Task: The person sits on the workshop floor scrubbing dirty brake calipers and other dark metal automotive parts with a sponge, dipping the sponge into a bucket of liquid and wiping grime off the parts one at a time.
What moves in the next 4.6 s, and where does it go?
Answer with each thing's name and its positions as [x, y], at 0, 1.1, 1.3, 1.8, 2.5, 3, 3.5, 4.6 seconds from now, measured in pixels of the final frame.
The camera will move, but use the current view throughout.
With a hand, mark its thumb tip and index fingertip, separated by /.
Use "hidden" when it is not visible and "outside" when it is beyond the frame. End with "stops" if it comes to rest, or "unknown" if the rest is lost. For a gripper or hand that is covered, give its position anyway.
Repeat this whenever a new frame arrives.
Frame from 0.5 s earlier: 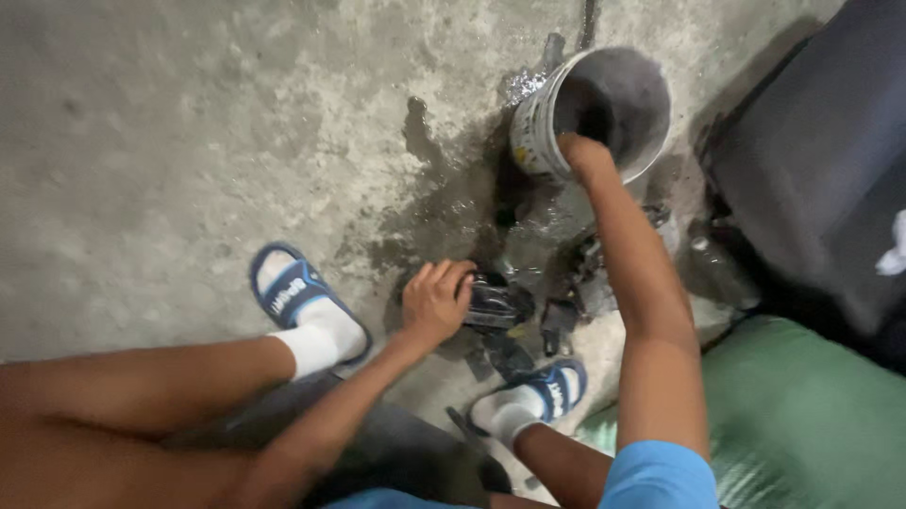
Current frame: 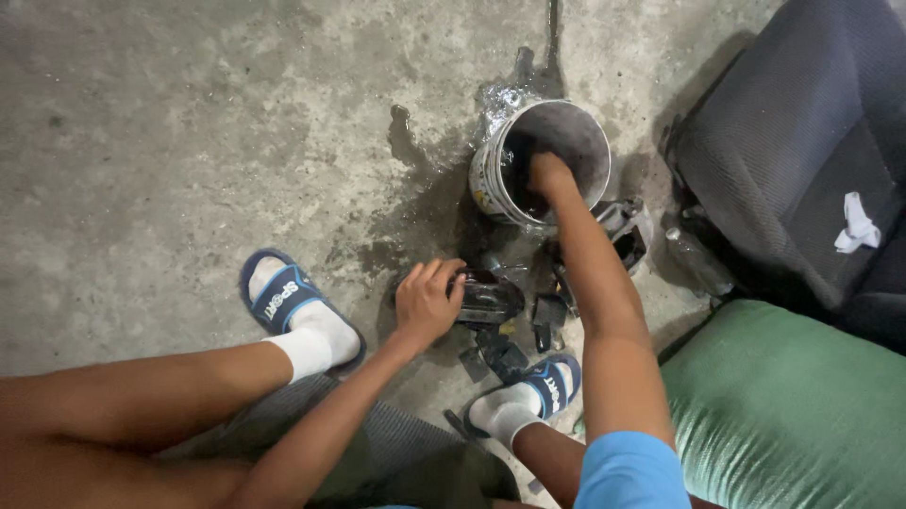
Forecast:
white plastic bucket: [541, 163] [537, 201] stops
glossy black brake caliper: [471, 298] [478, 281] [477, 270] [480, 271] [479, 280] [479, 282] [473, 288] [471, 292]
small yellow sponge: hidden [483, 266] [482, 267] [498, 273] [485, 264] [512, 265] [483, 279] [453, 274]
left hand: [462, 278]/[461, 266] [467, 302]/[471, 250] [474, 298]/[464, 233] [477, 297]/[465, 237] [479, 303]/[465, 232] [472, 312]/[457, 246] [473, 320]/[458, 260] [467, 316]/[452, 256]
right hand: [513, 176]/[513, 177] [499, 278]/[481, 257] [495, 277]/[490, 259] [501, 268]/[511, 254] [485, 262]/[511, 262] [528, 268]/[530, 259] [484, 284]/[494, 277] [478, 278]/[490, 271]

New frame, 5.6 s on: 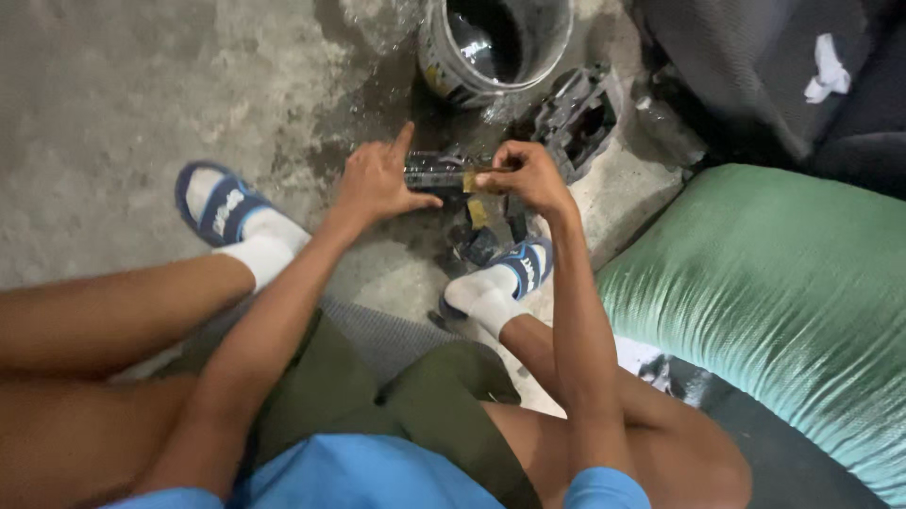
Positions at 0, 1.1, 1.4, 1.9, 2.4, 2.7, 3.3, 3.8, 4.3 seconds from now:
small yellow sponge: [471, 181] [462, 166] [468, 156] [440, 175] [440, 167] [438, 169] [409, 172] [458, 170] [416, 171]
left hand: [437, 206]/[407, 116] [433, 206]/[414, 121] [412, 202]/[409, 133] [413, 198]/[407, 139] [418, 196]/[411, 141] [423, 197]/[412, 136] [421, 195]/[411, 141] [420, 197]/[407, 136] [416, 195]/[401, 140]
right hand: [456, 178]/[480, 171] [444, 181]/[475, 135] [453, 172]/[485, 142] [441, 171]/[460, 161] [430, 172]/[449, 162] [433, 171]/[455, 162] [424, 167]/[447, 156] [438, 165]/[461, 158] [413, 162]/[435, 152]

